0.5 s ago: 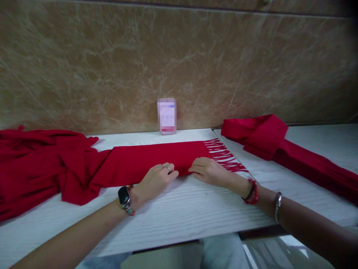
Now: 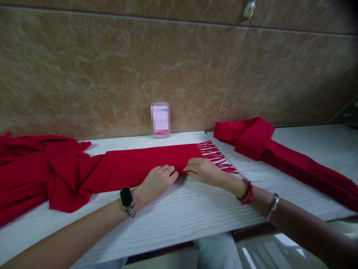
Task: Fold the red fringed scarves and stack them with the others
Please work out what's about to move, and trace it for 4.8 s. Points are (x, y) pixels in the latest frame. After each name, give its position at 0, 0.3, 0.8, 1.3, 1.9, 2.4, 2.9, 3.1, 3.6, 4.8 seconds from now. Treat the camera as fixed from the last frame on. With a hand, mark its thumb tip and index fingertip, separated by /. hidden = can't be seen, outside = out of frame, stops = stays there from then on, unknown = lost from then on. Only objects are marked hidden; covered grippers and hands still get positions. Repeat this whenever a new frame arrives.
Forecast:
left hand: (171, 177)/(174, 176) (171, 176)/(175, 176) (172, 174)/(174, 175) (171, 176)/(175, 176) (171, 185)/(178, 178) (173, 193)/(179, 181) (190, 178)/(192, 175) (191, 173)/(192, 173) (189, 171)/(192, 170) (194, 175)/(196, 176)
right hand: (187, 171)/(184, 173) (199, 172)/(196, 173) (205, 169)/(202, 171) (211, 168)/(211, 170) (209, 169)/(201, 163) (211, 178)/(202, 177) (211, 173)/(198, 171) (208, 177)/(199, 171) (204, 174)/(196, 167) (211, 166)/(205, 171)

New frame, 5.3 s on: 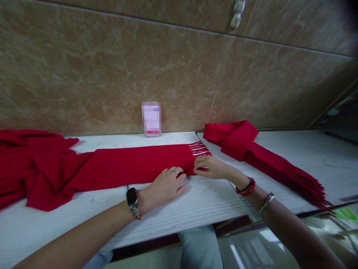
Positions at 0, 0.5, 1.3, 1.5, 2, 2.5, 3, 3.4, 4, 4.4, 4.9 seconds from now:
left hand: (187, 187)/(185, 179) (192, 193)/(185, 176) (192, 194)/(185, 177) (192, 194)/(185, 176) (191, 190)/(184, 174) (164, 171)/(163, 159) (164, 172)/(162, 159) (142, 158)/(139, 149) (135, 163)/(136, 154) (132, 163)/(132, 154) (132, 165)/(134, 159)
right hand: (195, 172)/(193, 176) (193, 169)/(184, 168) (179, 158)/(170, 153) (180, 152)/(173, 147) (179, 154)/(174, 147) (179, 156)/(174, 149) (183, 171)/(175, 161) (157, 161)/(152, 150) (152, 164)/(150, 154) (148, 170)/(145, 160) (144, 172)/(141, 161)

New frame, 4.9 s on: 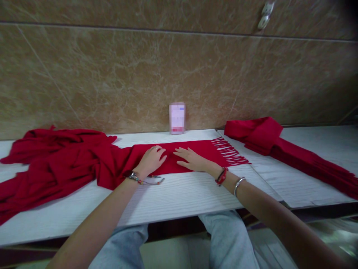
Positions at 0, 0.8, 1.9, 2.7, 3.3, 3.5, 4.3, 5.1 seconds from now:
left hand: (167, 157)/(166, 152) (177, 167)/(180, 166) (179, 168)/(183, 170) (186, 175)/(186, 171) (184, 172)/(185, 170) (183, 171)/(185, 168) (181, 161)/(184, 156) (184, 165)/(177, 147)
right hand: (178, 162)/(172, 153) (193, 167)/(191, 168) (203, 164)/(198, 168) (199, 166)/(193, 164) (197, 163)/(191, 161) (195, 164)/(188, 162) (194, 152)/(189, 151) (189, 155)/(184, 148)

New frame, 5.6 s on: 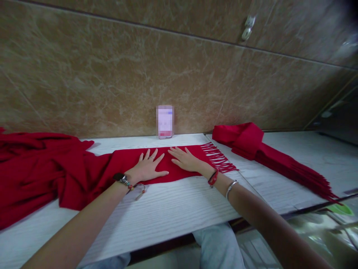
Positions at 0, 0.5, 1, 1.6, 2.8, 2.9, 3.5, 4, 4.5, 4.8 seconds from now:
right hand: (173, 159)/(169, 150) (196, 148)/(196, 141) (190, 170)/(187, 157) (184, 180)/(177, 170) (187, 179)/(181, 180) (186, 179)/(181, 179) (180, 171)/(175, 169) (178, 164)/(173, 162) (169, 165)/(162, 158) (173, 159)/(171, 152)

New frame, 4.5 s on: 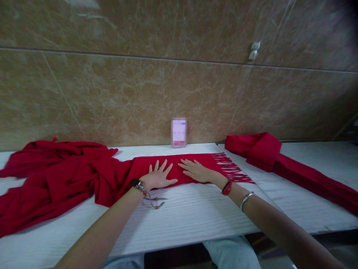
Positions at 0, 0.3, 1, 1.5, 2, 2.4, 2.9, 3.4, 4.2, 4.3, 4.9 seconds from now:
right hand: (183, 173)/(177, 166) (187, 167)/(184, 160) (191, 161)/(190, 151) (180, 173)/(179, 162) (183, 191)/(178, 183) (181, 181)/(178, 182) (184, 181)/(181, 183) (185, 188)/(178, 187) (182, 180)/(177, 176) (183, 178)/(178, 173) (184, 178)/(179, 169)

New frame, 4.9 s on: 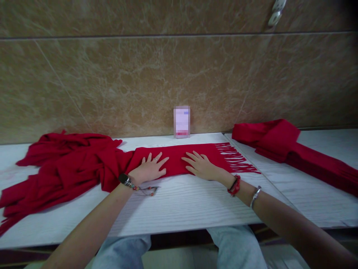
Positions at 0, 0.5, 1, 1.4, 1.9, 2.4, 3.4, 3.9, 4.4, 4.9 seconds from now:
left hand: (166, 170)/(168, 159) (176, 162)/(179, 154) (180, 165)/(174, 152) unknown
right hand: (186, 168)/(182, 159) (186, 168)/(183, 157) (186, 162)/(188, 150) (194, 156)/(192, 150) (185, 155)/(181, 148) (197, 152)/(195, 144) (193, 166)/(189, 169) (196, 172)/(188, 175) (194, 169)/(186, 167) (196, 178)/(188, 177)

